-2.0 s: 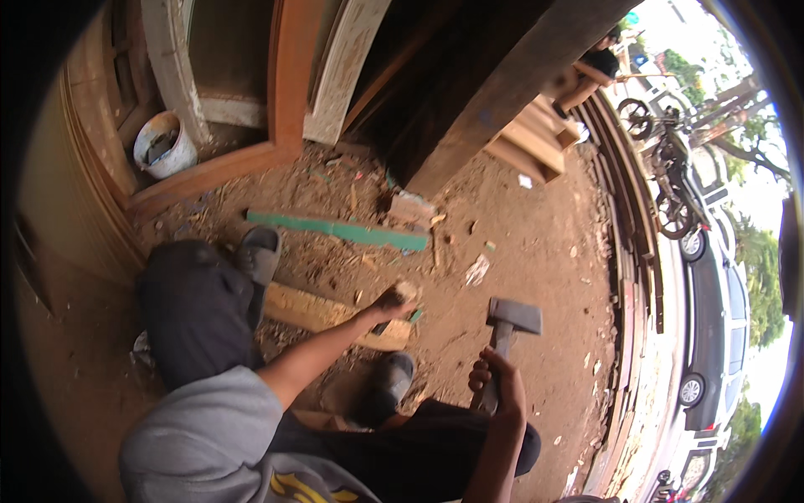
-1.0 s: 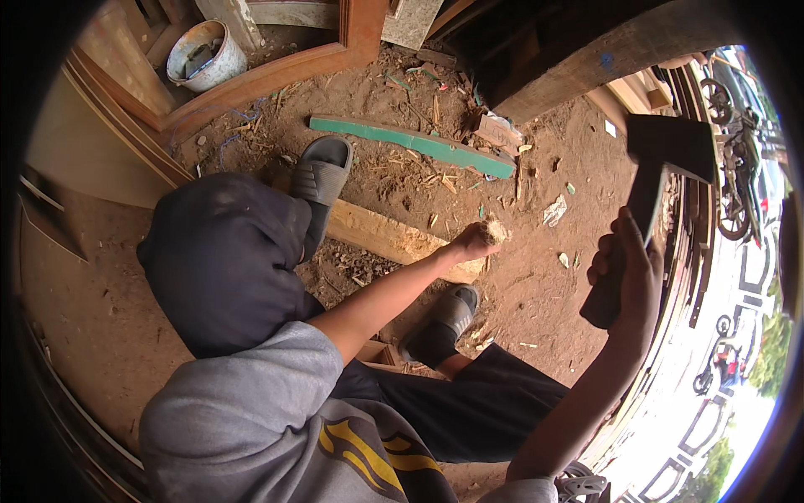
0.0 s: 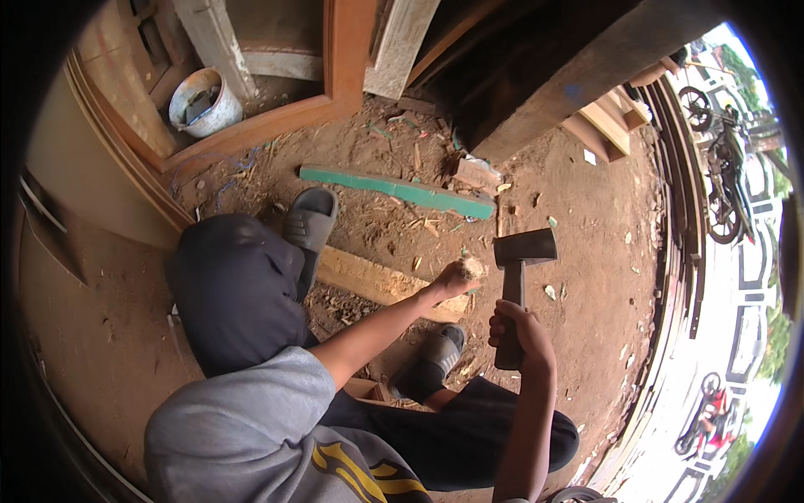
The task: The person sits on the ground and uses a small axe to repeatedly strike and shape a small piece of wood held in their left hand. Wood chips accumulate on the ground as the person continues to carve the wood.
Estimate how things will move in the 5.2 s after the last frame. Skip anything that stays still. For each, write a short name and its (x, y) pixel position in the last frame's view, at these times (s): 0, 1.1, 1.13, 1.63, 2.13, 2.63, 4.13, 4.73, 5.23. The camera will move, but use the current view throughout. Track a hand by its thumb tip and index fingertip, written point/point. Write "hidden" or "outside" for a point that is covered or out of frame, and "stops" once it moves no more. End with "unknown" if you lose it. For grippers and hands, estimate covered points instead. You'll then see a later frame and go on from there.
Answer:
small metal axe: (514, 279) (646, 379) (646, 379) (646, 372) (646, 355) (645, 361) (645, 365) (642, 368) (630, 382)
chisel with frayed wooden handle: (462, 277) (465, 279) (464, 279) (455, 273) (450, 265) (449, 263) (457, 274) (444, 281) (410, 294)
left hand: (475, 287)/(474, 281) (490, 273)/(481, 248) (490, 273)/(479, 251) (477, 267)/(466, 258) (470, 253)/(461, 248) (469, 252)/(459, 245) (487, 256)/(477, 244) (463, 301)/(458, 288) (420, 305)/(432, 302)
right hand: (500, 310)/(500, 319) (630, 392)/(621, 389) (630, 392)/(621, 389) (631, 386)/(623, 382) (632, 373)/(626, 367) (632, 375)/(626, 371) (630, 385)/(627, 378) (625, 385)/(620, 378) (619, 392)/(615, 388)

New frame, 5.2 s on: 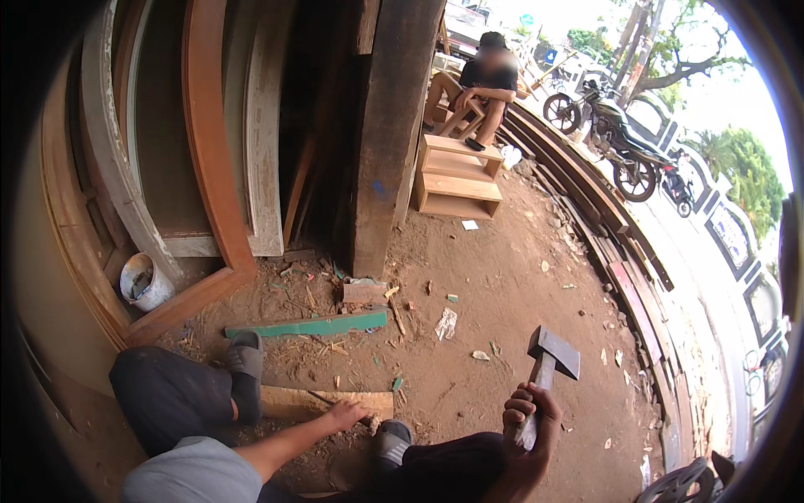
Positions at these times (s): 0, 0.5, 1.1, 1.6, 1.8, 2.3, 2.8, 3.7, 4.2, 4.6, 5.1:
small metal axe: (543, 375) (540, 373) (534, 363) (543, 368) (546, 369) (538, 371) (527, 369) (547, 388) (555, 395) (537, 387) (504, 384)
chisel with frayed wooden handle: (344, 411) (345, 414) (347, 416) (346, 417) (347, 416) (348, 417) (344, 415) (340, 366) (367, 386) stops
left hand: (356, 417)/(367, 411) (361, 419)/(368, 415) (360, 420)/(368, 415) (358, 424)/(373, 414) (358, 423)/(373, 413) (365, 420)/(374, 413) (356, 419)/(364, 413) (350, 368)/(344, 365) (386, 372)/(379, 376) stops
right hand: (536, 390)/(530, 390) (537, 386)/(532, 386) (531, 381)/(522, 380) (541, 384)/(534, 384) (542, 383)/(542, 391) (538, 384)/(539, 391) (533, 386)/(522, 383) (556, 400)/(543, 395) (563, 409)/(566, 412) (550, 406)/(537, 404) (504, 406)/(496, 409)

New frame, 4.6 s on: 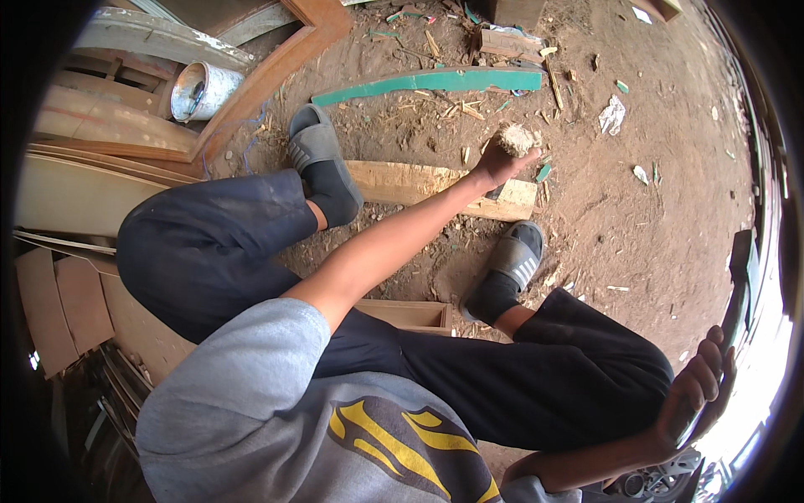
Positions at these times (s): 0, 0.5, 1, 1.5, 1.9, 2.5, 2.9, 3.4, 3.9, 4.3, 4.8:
small metal axe: (735, 312) (718, 284) (693, 264) (697, 75) (548, 153) (550, 142) hidden (625, 72) (573, 123) (693, 10) hidden
chisel with frayed wooden handle: (505, 161) (504, 167) (511, 163) (517, 163) (525, 163) (524, 165) (522, 167) (516, 160) (523, 155) (511, 161) (512, 163)
left hand: (538, 153)/(525, 157) (534, 156)/(522, 159) (540, 158)/(535, 150) (541, 163)/(540, 158) (545, 158)/(546, 145) (544, 161)/(540, 157) (544, 165)/(541, 160) (537, 156)/(532, 156) (539, 157)/(539, 153) (536, 158)/(531, 158) (533, 157)/(531, 155)
right hand: (729, 350)/(725, 340) (703, 319)/(690, 311) (675, 297)/(662, 295) (676, 116)/(671, 148) (534, 180)/(543, 194) (553, 156)/(559, 170) unknown

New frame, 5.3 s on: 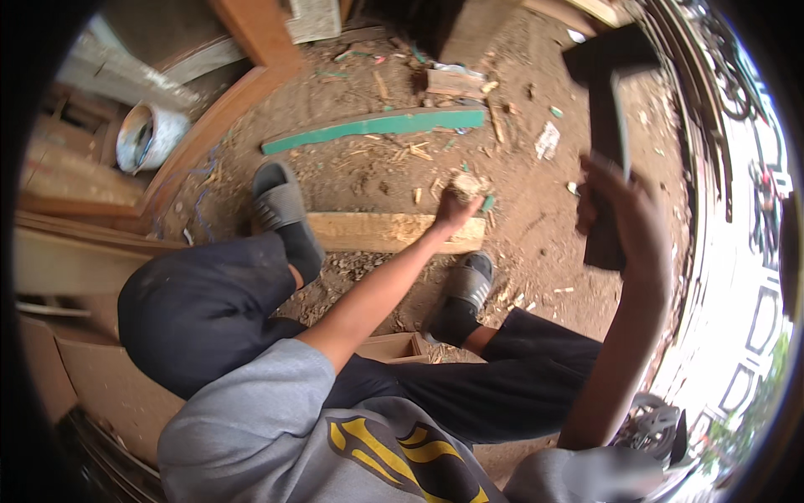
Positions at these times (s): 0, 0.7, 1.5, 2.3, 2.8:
small metal axe: (608, 126) (541, 214) (523, 258) (520, 251) (524, 248)
chisel with frayed wooden handle: (460, 201) (454, 206) (444, 202) (426, 242) (426, 241)
left hand: (484, 195)/(480, 196) (473, 191)/(469, 196) (467, 204)/(461, 203) (435, 246)/(443, 236) (436, 251)/(441, 243)
right hand: (587, 161)/(589, 180) (523, 241)/(522, 249) (502, 265)/(500, 267) (503, 255)/(497, 257) (503, 255)/(497, 256)

